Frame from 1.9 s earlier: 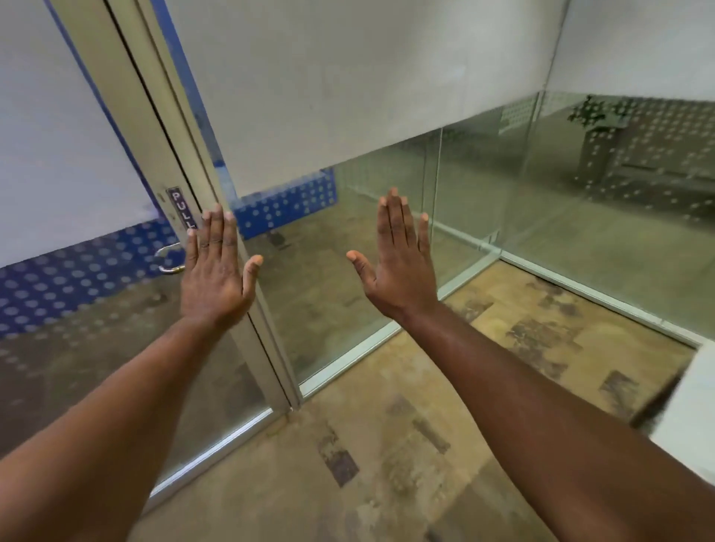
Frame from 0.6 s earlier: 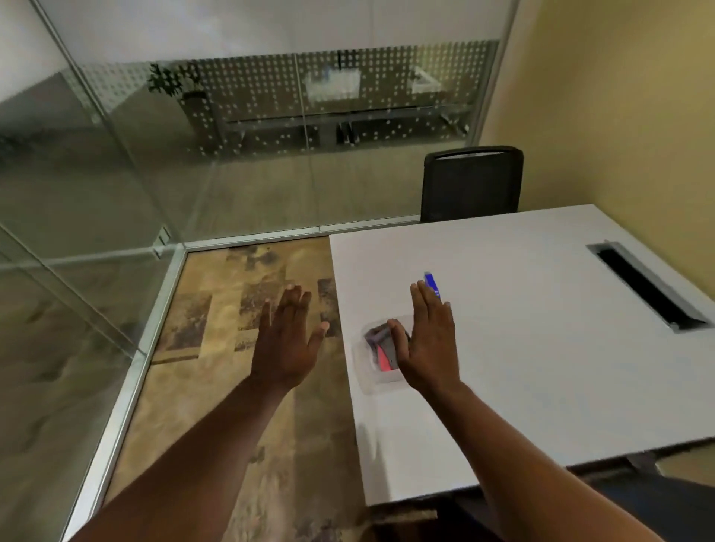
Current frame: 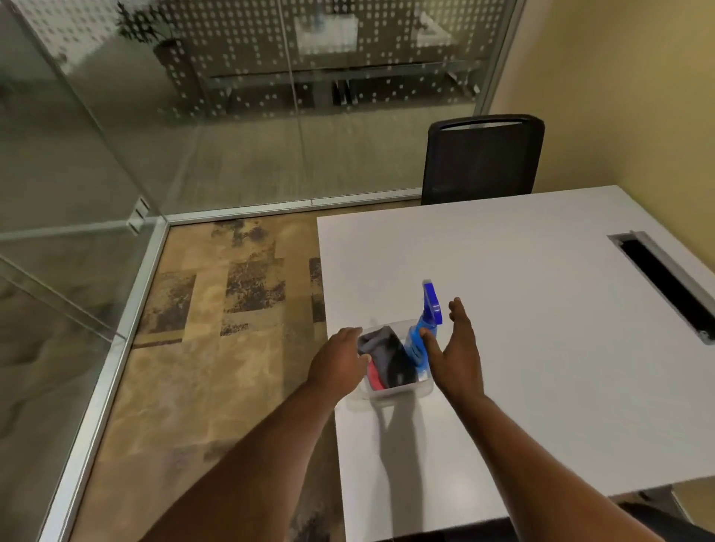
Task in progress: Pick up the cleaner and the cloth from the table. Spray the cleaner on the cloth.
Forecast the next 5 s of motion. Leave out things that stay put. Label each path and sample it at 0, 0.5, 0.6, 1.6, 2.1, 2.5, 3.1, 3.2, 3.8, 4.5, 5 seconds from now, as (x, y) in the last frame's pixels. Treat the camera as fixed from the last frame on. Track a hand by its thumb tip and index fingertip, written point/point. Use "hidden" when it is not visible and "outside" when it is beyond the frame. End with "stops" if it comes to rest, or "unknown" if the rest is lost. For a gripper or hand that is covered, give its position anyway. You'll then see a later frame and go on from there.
blue spray bottle: (423, 329) (423, 329) (423, 329) (427, 320) (416, 315) outside outside outside outside outside hidden
gray and pink cloth: (387, 358) (387, 358) (387, 358) (395, 361) (324, 292) (201, 229) (94, 210) (76, 207) (60, 198) outside outside
left hand: (365, 352)/(357, 324) (380, 350)/(377, 326) (384, 347)/(383, 323) (383, 352)/(381, 341) (300, 289)/(303, 280) (164, 231)/(172, 209) (14, 258)/(69, 190) (15, 259)/(58, 186) outside/(16, 184) outside outside
right hand: (424, 329)/(456, 301) (416, 323)/(440, 297) (414, 321)/(436, 296) (418, 312)/(421, 301) (394, 265)/(399, 255) (228, 268)/(252, 295) (71, 280)/(96, 294) (49, 275)/(73, 286) outside/(39, 287) outside/(17, 315) outside

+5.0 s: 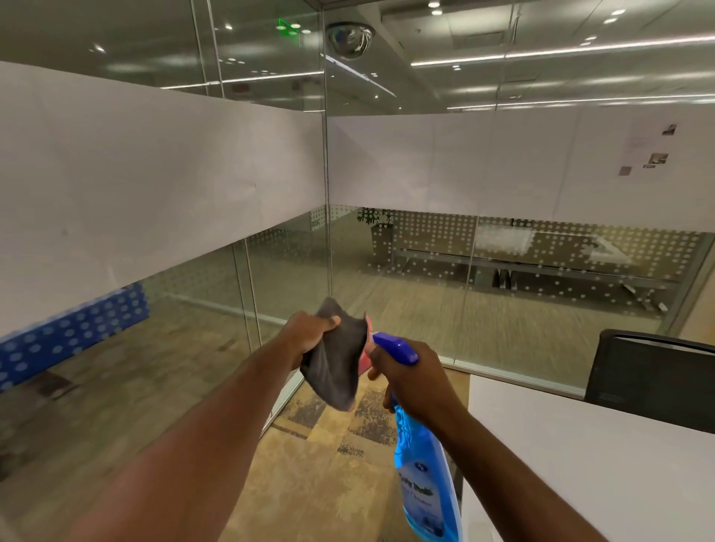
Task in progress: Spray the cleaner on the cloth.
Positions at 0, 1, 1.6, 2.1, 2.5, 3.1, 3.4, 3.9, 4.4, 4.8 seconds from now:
blue spray bottle: (419, 447) (428, 419) (423, 400) (442, 383) (430, 391) (438, 425) (448, 425) (452, 408) (477, 417) (508, 424)
gray and pink cloth: (336, 354) (362, 290) (370, 297) (381, 303) (390, 297) (381, 286) (383, 287) (392, 299) (417, 319) (444, 335)
left hand: (338, 319)/(322, 329) (346, 265)/(354, 276) (353, 271)/(365, 284) (365, 274)/(377, 287) (375, 273)/(388, 286) (358, 259)/(372, 269) (361, 261)/(374, 269) (374, 271)/(387, 283) (403, 289)/(414, 304) (434, 307)/(445, 321)
right hand: (372, 345)/(371, 365) (386, 323)/(390, 344) (382, 315)/(387, 334) (413, 295)/(415, 317) (387, 304)/(392, 321) (391, 335)/(399, 353) (404, 337)/(411, 359) (410, 319)/(416, 340) (438, 330)/(443, 346) (472, 341)/(475, 358)

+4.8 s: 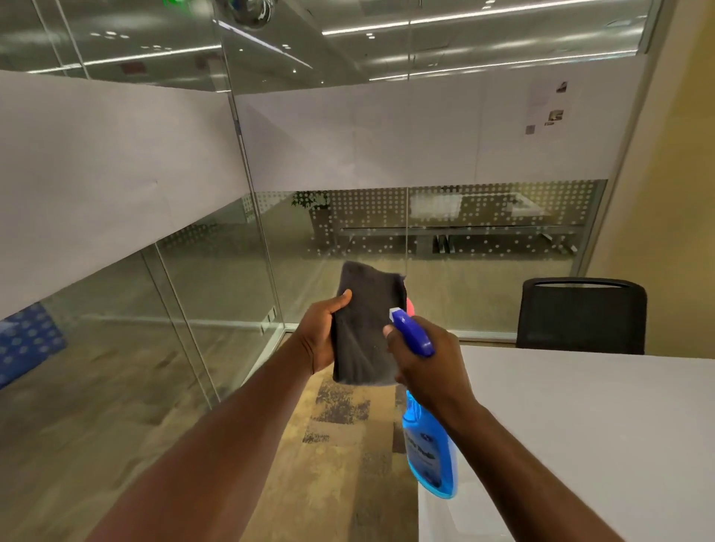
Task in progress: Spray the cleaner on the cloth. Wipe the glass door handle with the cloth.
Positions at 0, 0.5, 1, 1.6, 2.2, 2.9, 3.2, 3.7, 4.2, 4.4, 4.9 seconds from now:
blue spray bottle: (425, 416) (509, 432) (515, 472) (514, 475) (519, 470) hidden hidden hidden hidden hidden hidden
gray and pink cloth: (369, 323) (388, 362) (377, 393) (374, 385) (335, 380) outside outside outside outside outside outside
left hand: (354, 297)/(369, 308) (371, 336)/(384, 342) (363, 367)/(372, 370) (356, 358)/(369, 364) (314, 351)/(328, 358) outside outside outside outside outside outside
right hand: (388, 329)/(395, 345) (502, 376)/(509, 391) (507, 433)/(513, 447) (504, 444)/(517, 453) (444, 394)/(465, 368) outside outside outside outside outside outside

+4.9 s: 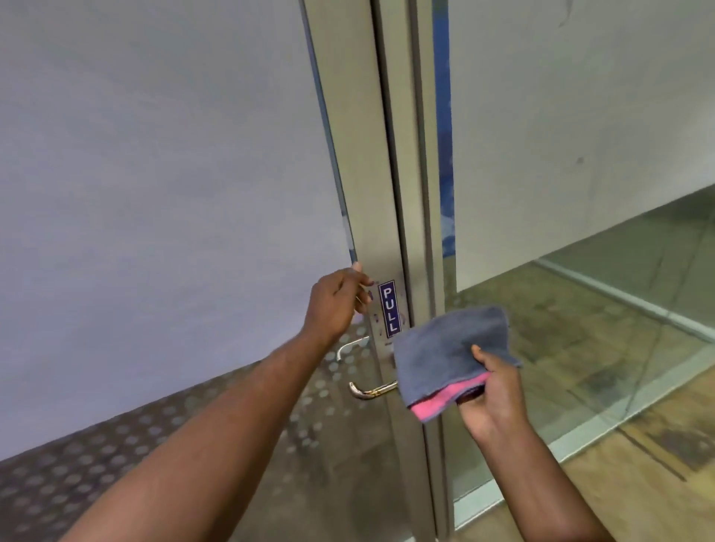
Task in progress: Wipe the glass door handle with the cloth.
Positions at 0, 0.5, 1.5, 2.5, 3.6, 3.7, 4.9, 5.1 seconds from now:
gray and pink cloth: (451, 360) (432, 339) (421, 324) (377, 301) (374, 319) (375, 325) (393, 285) (396, 309)
left hand: (354, 263)/(370, 286) (431, 326)/(433, 327) (370, 226)/(387, 196) (350, 267)/(367, 233) (341, 267)/(366, 232) stops
right hand: (467, 352)/(468, 333) (432, 346)/(428, 324) (424, 344)/(424, 319) (397, 316)/(395, 282) (377, 332)/(384, 312) (375, 337)/(385, 317) (397, 303)/(401, 275) (396, 327)/(405, 302)

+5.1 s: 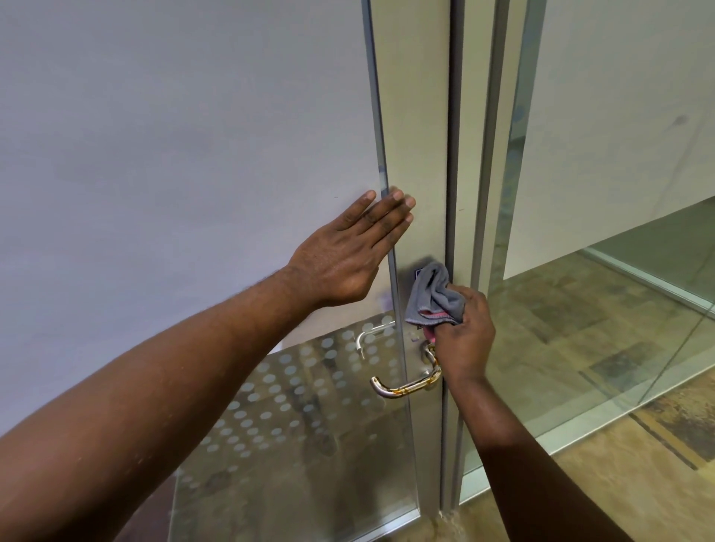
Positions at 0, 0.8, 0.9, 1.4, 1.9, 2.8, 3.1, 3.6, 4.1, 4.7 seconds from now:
gray and pink cloth: (432, 297) (420, 345) (449, 344) (507, 341) (478, 330) (457, 362) (487, 338) (512, 307) (438, 303) (416, 342)
left hand: (375, 247)/(406, 205) (374, 249)/(406, 207) (374, 250)/(406, 206) (448, 318)/(456, 289) (512, 345)/(470, 334) (444, 330)/(436, 318) (464, 360)/(479, 331) (404, 314)/(426, 274) (372, 247)/(402, 212) (376, 245)/(403, 209)
right hand: (431, 318)/(444, 289) (420, 340)/(431, 327) (443, 340)/(463, 327) (521, 340)/(504, 328) (487, 328)/(478, 314) (492, 321)/(492, 321) (510, 334)/(475, 344) (494, 327)/(496, 322) (428, 340)/(434, 299) (415, 361)/(408, 348)

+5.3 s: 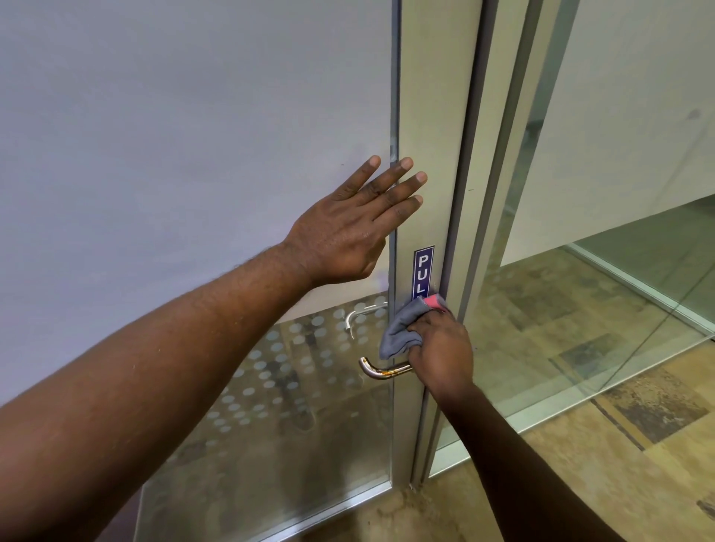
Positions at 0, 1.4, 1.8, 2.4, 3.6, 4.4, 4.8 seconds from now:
gray and pink cloth: (409, 324) (428, 358) (453, 335) (410, 354) (403, 343) (402, 355) (392, 366)
right hand: (417, 345)/(410, 328) (440, 352)/(429, 349) (459, 344)/(466, 327) (422, 343)/(426, 339) (406, 356)/(421, 335) (421, 383)/(406, 353) (397, 391)/(388, 357)

